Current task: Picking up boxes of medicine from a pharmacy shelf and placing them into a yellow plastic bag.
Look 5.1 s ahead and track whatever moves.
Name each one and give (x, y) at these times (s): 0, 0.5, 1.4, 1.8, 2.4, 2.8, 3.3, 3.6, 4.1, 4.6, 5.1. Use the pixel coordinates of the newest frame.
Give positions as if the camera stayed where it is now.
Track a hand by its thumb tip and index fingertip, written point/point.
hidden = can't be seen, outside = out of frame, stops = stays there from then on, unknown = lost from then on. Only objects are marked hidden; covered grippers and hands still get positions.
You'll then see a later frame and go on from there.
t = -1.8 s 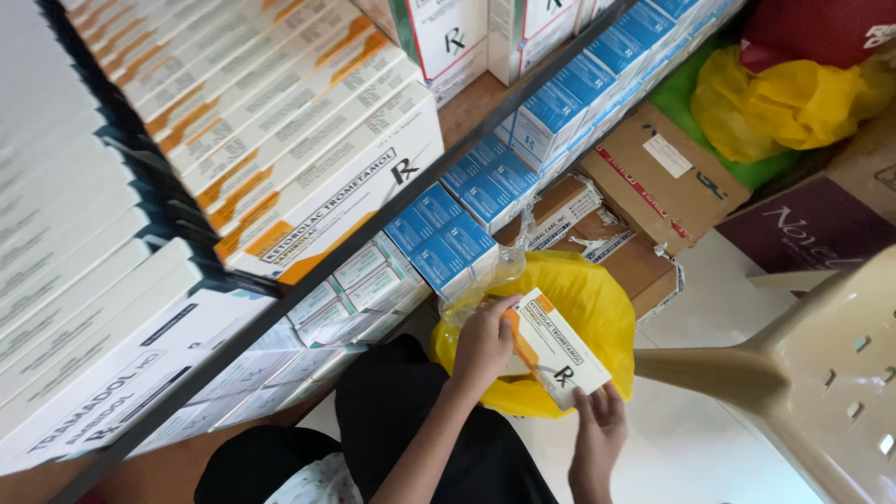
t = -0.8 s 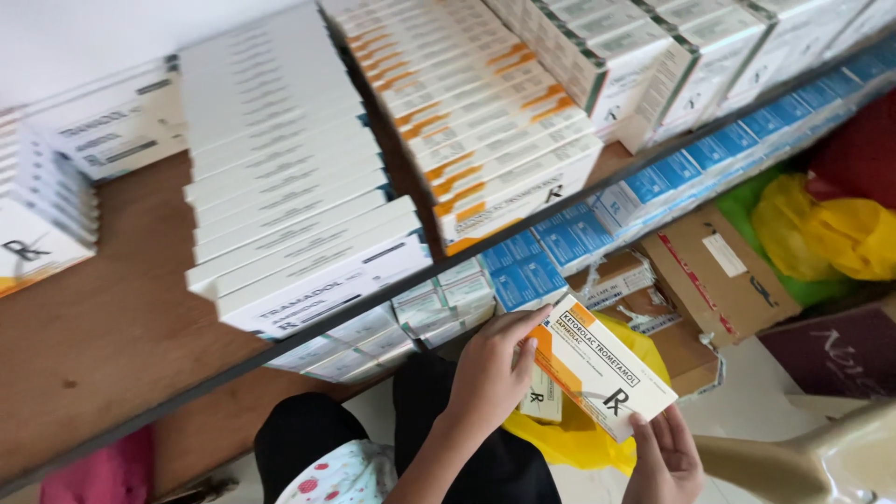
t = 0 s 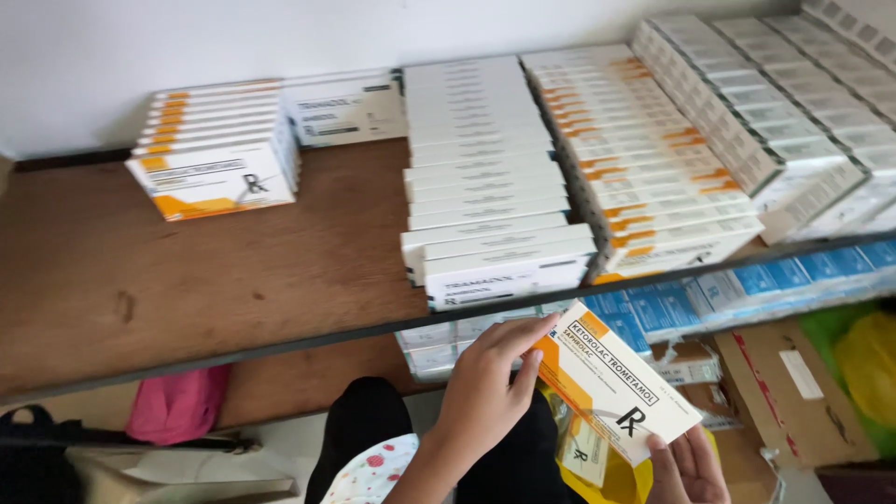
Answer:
white and orange Ketorolac box: (616, 382) (489, 325) (236, 217) (218, 188) (212, 174) (216, 176) (214, 174) (215, 188) (215, 188) (215, 188) hidden
yellow plastic bag: (623, 469) (623, 469) (623, 469) (623, 469) (623, 469) (623, 469) (623, 469) (623, 469) (623, 469) (623, 469) (664, 459)
left hand: (535, 351)/(553, 315) (369, 322)/(371, 277) (143, 242)/(112, 206) (135, 214)/(100, 181) (145, 216)/(87, 170) (157, 221)/(93, 173) (173, 219)/(98, 173) (119, 199)/(76, 168) (457, 371)/(452, 368) (593, 430)/(587, 427) (595, 447)/(591, 438)
right hand: (657, 440)/(678, 414) (552, 372)/(576, 332) (272, 234)/(278, 183) (254, 199)/(253, 150) (255, 197)/(261, 144) (254, 201)/(261, 144) (255, 206)/(266, 147) (238, 219)/(219, 156) (481, 370)/(470, 343) outside/(658, 494) outside/(668, 499)

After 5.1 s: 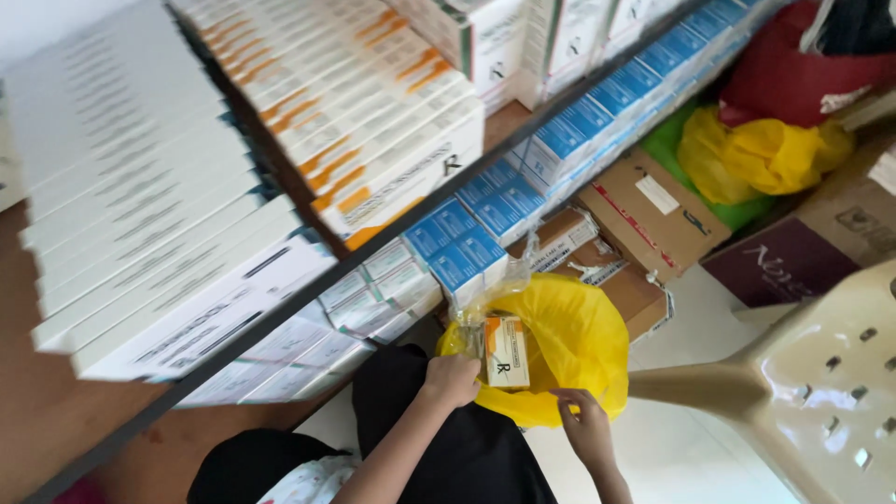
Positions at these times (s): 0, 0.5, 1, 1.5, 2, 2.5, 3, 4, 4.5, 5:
white and orange Ketorolac box: (505, 351) (515, 340) (516, 344) (522, 346) (532, 345) (524, 342) (519, 351) (541, 358) (547, 355) (550, 350)
yellow plastic bag: (553, 347) (576, 323) stops
left hand: (478, 384)/(474, 376) (513, 360)/(508, 354) (510, 359)/(505, 353) (517, 369)/(521, 364) (526, 366)/(529, 365) (528, 346)/(526, 360) (521, 336)/(509, 328) (512, 325)/(508, 323) (516, 319)/(519, 313) (523, 315)/(525, 306)
right hand: (562, 400)/(557, 390) (533, 375)/(528, 361) (537, 365)/(547, 354) (523, 361)/(557, 342) (531, 359)/(566, 337) (531, 348)/(542, 348) (533, 377)/(552, 363) (571, 371)/(579, 367) (576, 372)/(579, 367) (579, 373)/(584, 369)

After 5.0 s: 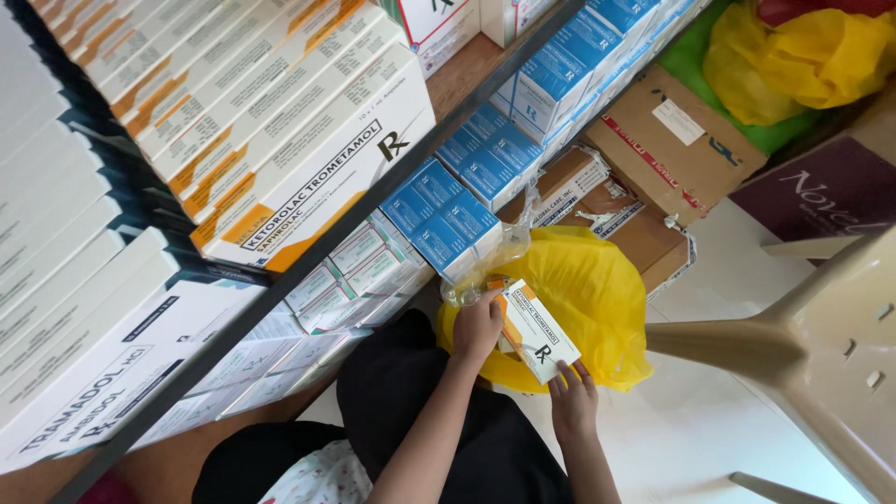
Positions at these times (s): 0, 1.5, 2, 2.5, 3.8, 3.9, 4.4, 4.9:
white and orange Ketorolac box: (536, 332) (531, 320) (428, 343) outside outside outside outside outside
left hand: (496, 303)/(500, 290) (398, 340)/(403, 305) outside outside outside outside outside outside
right hand: (564, 365)/(571, 357) (587, 375)/(595, 353) (516, 409)/(516, 355) outside outside outside outside outside

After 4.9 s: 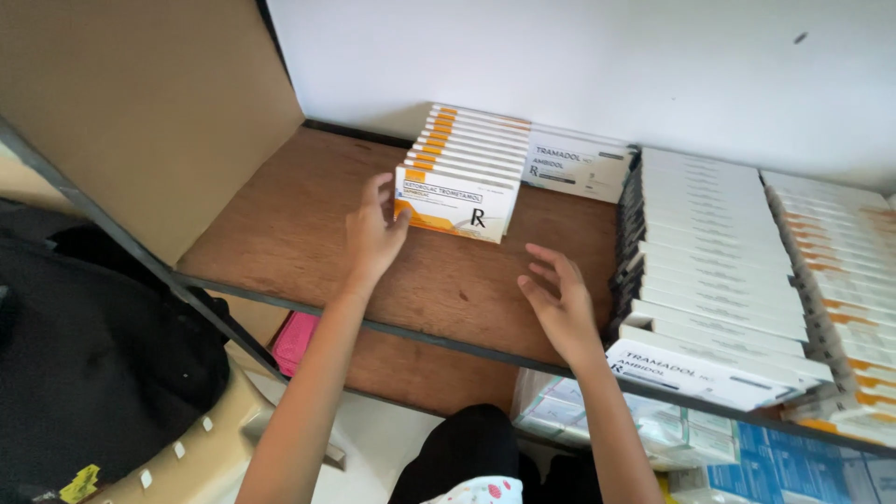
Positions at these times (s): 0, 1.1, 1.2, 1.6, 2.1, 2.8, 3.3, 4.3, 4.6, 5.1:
left hand: (407, 209)/(386, 176) outside outside outside outside outside outside outside outside outside
right hand: (521, 282)/(529, 249) outside outside outside outside outside outside outside outside outside

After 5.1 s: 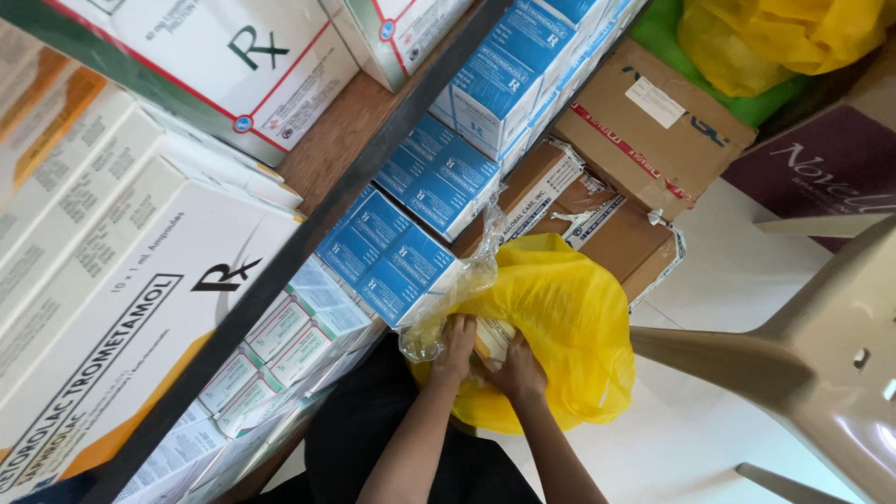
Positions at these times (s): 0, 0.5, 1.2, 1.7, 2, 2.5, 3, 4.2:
white and orange Ketorolac box: (491, 342) (493, 349) (493, 352) (503, 352) (510, 358) (513, 370) (517, 395) outside
left hand: (465, 359)/(472, 314) (472, 332)/(486, 312) (462, 346)/(478, 310) (483, 333)/(479, 333) (479, 334)/(475, 326) (480, 336)/(481, 328) (462, 355)/(464, 338) outside
right hand: (480, 361)/(524, 324) (481, 374)/(513, 351) (503, 385)/(513, 370) (511, 376)/(518, 344) (529, 379)/(556, 359) (534, 411)/(554, 385) (541, 452)/(575, 422) outside

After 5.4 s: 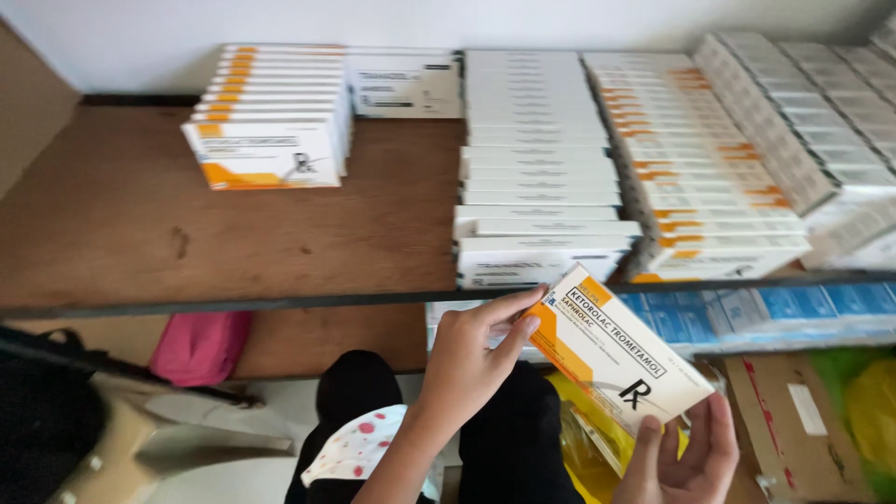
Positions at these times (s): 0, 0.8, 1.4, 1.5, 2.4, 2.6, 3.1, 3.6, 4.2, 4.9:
white and orange Ketorolac box: (617, 351) (467, 257) (318, 197) (306, 191) (288, 156) (285, 151) (277, 162) (277, 162) (277, 162) hidden
white and orange Ketorolac box: (599, 442) (599, 442) (599, 442) (599, 442) (599, 442) (599, 442) (599, 442) (599, 442) (599, 442) (621, 429)
yellow plastic bag: (602, 441) (602, 441) (602, 441) (602, 441) (602, 441) (602, 441) (602, 441) (602, 441) (637, 472) (654, 449)
left hand: (537, 319)/(543, 287) (326, 264)/(321, 231) (181, 223)/(165, 198) (172, 215)/(152, 193) (175, 166)/(164, 142) (179, 165)/(164, 139) (256, 212)/(242, 185) (545, 372)/(544, 366) (598, 469)/(601, 451) (596, 420)/(602, 409)
right hand: (649, 423)/(723, 403) (491, 300)/(533, 256) (326, 213)/(342, 161) (309, 205)/(319, 153) (293, 191)/(310, 127) (290, 187)/(311, 126) (310, 234)/(298, 174) (526, 382)/(534, 347) outside (638, 468)/(655, 448)

